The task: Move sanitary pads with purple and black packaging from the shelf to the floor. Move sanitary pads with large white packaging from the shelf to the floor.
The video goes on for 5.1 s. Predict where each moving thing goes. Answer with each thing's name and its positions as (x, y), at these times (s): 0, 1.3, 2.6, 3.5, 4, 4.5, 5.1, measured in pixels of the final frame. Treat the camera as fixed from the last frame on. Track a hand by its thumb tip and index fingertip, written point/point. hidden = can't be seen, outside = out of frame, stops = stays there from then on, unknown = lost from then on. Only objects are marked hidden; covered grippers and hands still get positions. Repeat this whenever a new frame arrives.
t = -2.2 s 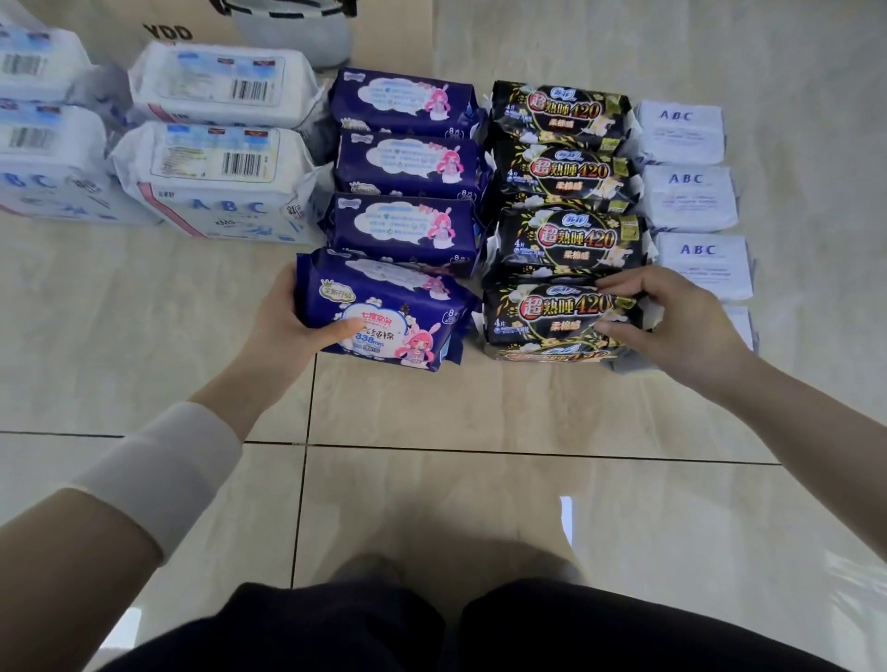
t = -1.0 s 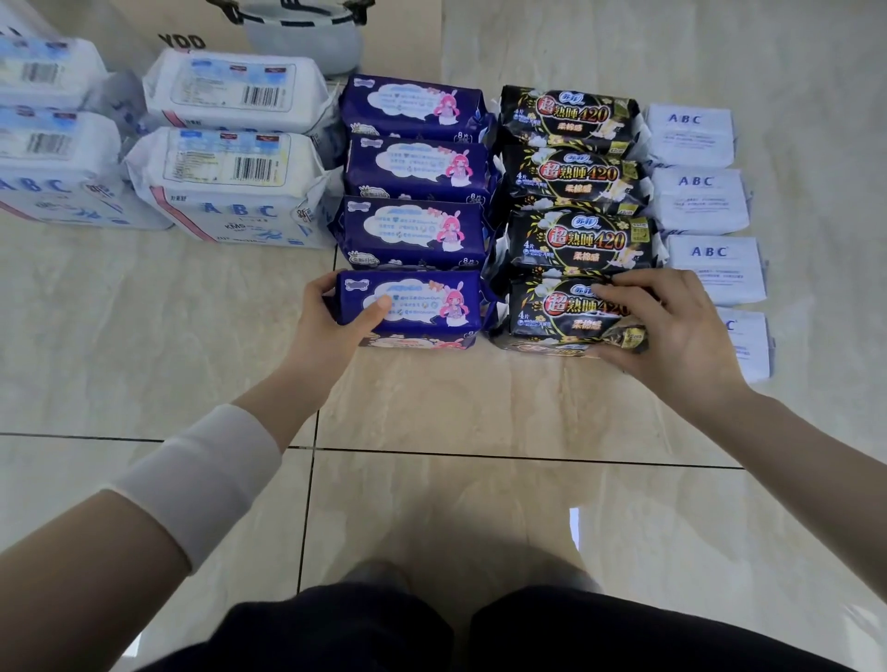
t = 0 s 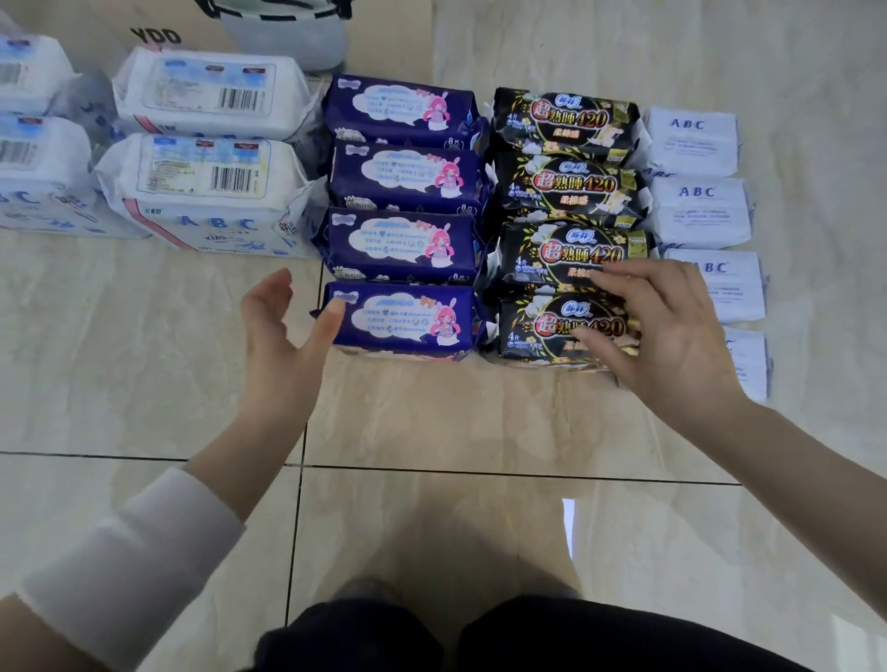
black sanitary pad pack: (561, 327) (588, 336) stops

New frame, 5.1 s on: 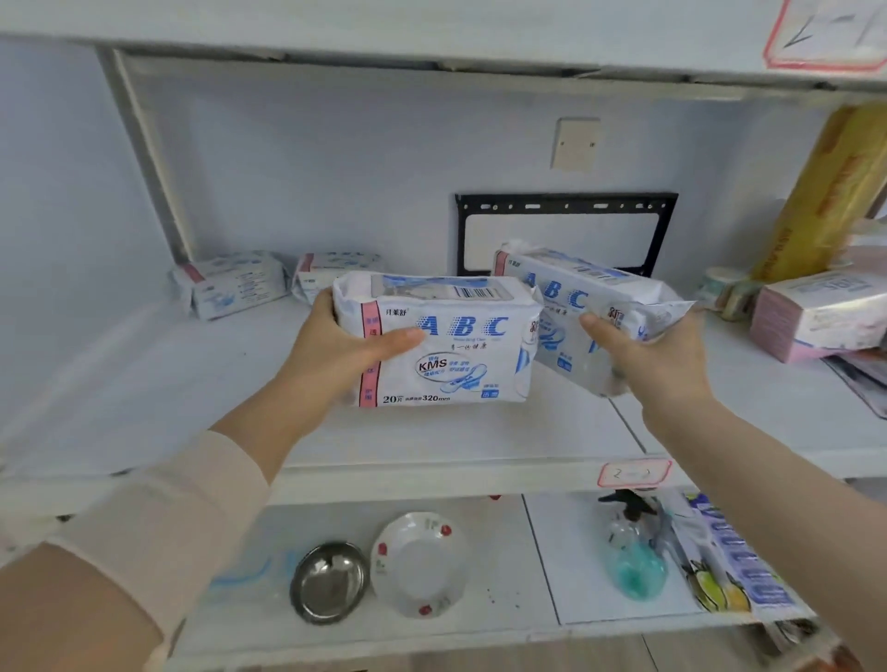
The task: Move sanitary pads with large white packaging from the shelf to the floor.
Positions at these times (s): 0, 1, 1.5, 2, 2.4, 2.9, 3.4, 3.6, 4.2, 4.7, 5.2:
large white ABC pad pack: (437, 342) outside outside outside outside outside outside outside outside outside outside
large white ABC pad pack: (585, 316) outside outside outside outside outside outside outside outside outside outside
right hand: (583, 312)/(628, 296) outside outside outside outside outside outside outside outside outside outside

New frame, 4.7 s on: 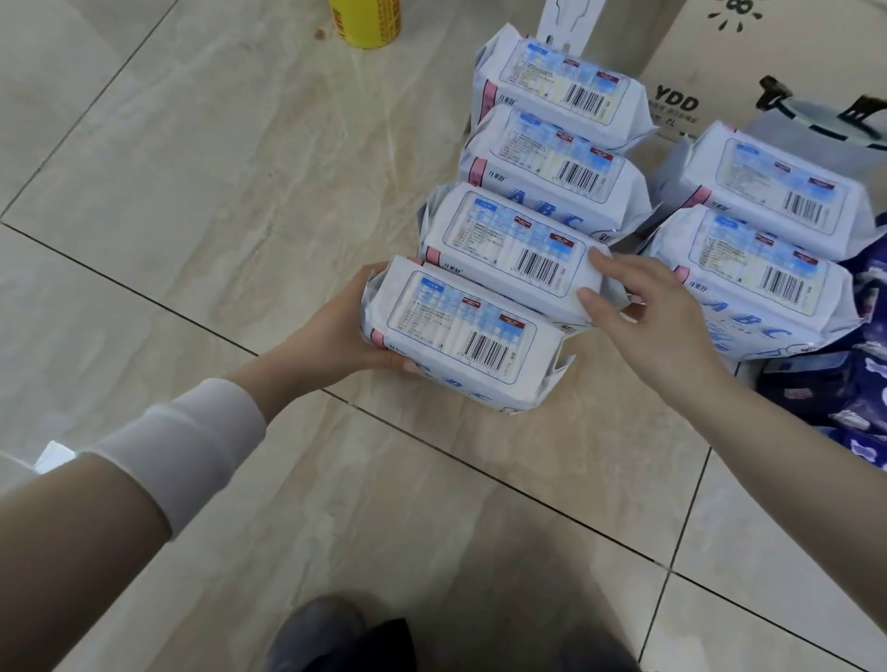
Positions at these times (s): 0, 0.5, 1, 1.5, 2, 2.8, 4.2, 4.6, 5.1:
large white ABC pad pack: (464, 334) (470, 329) (472, 330) (508, 317) stops
large white ABC pad pack: (516, 254) (517, 246) (511, 243) (555, 219) stops

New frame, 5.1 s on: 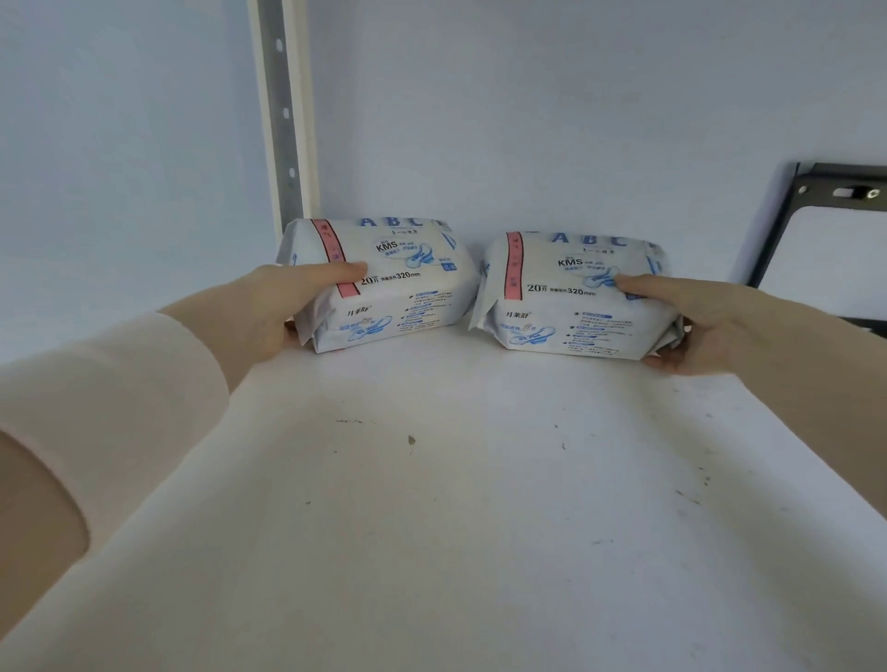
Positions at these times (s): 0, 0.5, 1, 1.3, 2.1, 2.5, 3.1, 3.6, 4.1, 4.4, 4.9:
large white ABC pad pack: (381, 281) (384, 293) (362, 356) hidden hidden hidden hidden hidden outside outside outside
large white ABC pad pack: (575, 294) (602, 303) (691, 358) outside hidden hidden hidden hidden outside outside outside
left hand: (373, 270)/(348, 283) (377, 266)/(362, 280) (343, 301)/(305, 306) (96, 523)/(104, 476) unknown
right hand: (605, 287)/(627, 301) (637, 302)/(622, 305) (750, 355)/(721, 363) outside unknown

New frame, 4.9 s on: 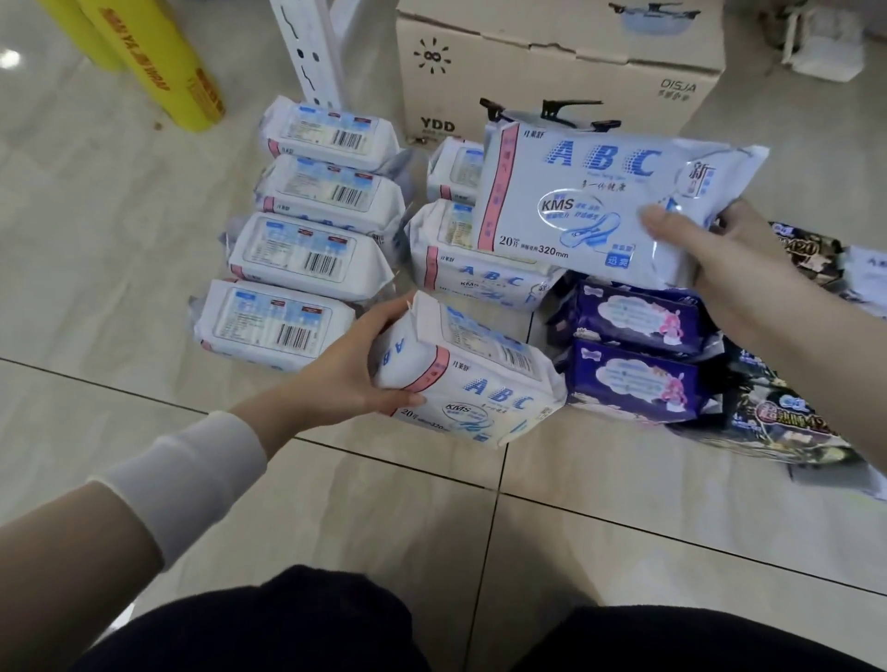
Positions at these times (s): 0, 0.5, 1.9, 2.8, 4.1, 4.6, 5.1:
large white ABC pad pack: (468, 371) (474, 362) (470, 380) (467, 379) (466, 376) (466, 376) (486, 381)
large white ABC pad pack: (610, 201) (585, 235) (492, 294) (474, 294) (477, 298) (459, 295) (459, 295)
left hand: (423, 400)/(415, 306) (426, 397)/(419, 288) (405, 405)/(396, 327) (407, 405)/(396, 325) (400, 416)/(388, 329) (397, 403)/(379, 310) (248, 359)/(238, 261)
right hand: (642, 212)/(655, 190) (611, 252)/(644, 211) (509, 343)/(543, 273) (512, 337)/(506, 263) (492, 392)/(497, 313) (461, 355)/(469, 285) (344, 296)/(354, 229)

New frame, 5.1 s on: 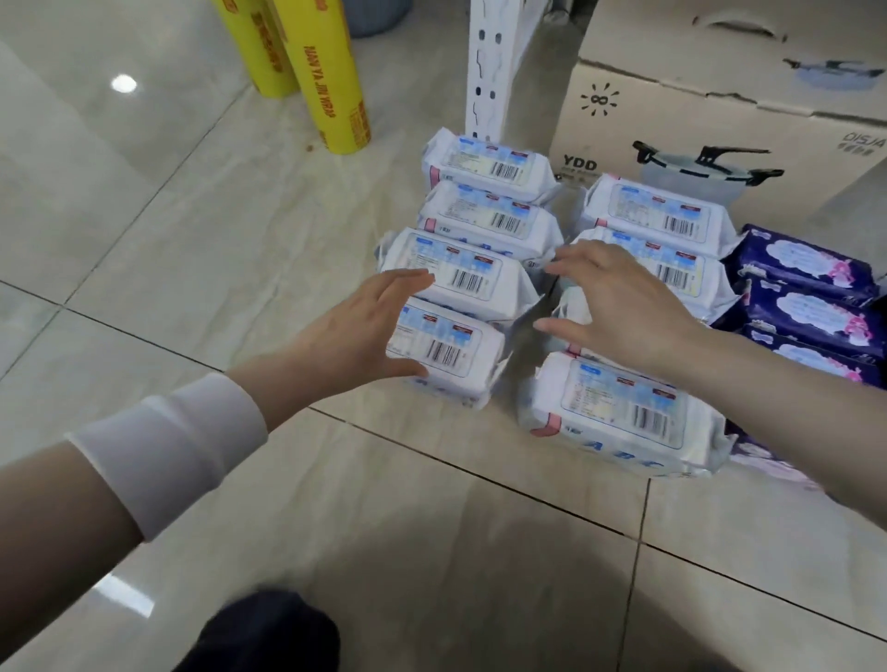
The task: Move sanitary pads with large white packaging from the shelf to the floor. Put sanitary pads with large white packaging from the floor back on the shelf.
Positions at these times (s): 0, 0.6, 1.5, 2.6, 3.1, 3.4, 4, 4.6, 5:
large white ABC pad pack: (443, 351) (443, 351) (419, 346) (382, 382) (269, 219) hidden hidden hidden hidden
large white ABC pad pack: (460, 274) (460, 274) (456, 275) (453, 289) (451, 120) hidden hidden hidden hidden
left hand: (419, 371)/(422, 276) (344, 367)/(364, 262) (389, 377)/(391, 313) (350, 377)/(359, 340) (183, 230)/(256, 205) unknown
right hand: (531, 320)/(540, 255) (476, 279)/(502, 225) (490, 309)/(507, 259) (473, 323)/(502, 255) (496, 101)/(534, 51) unknown

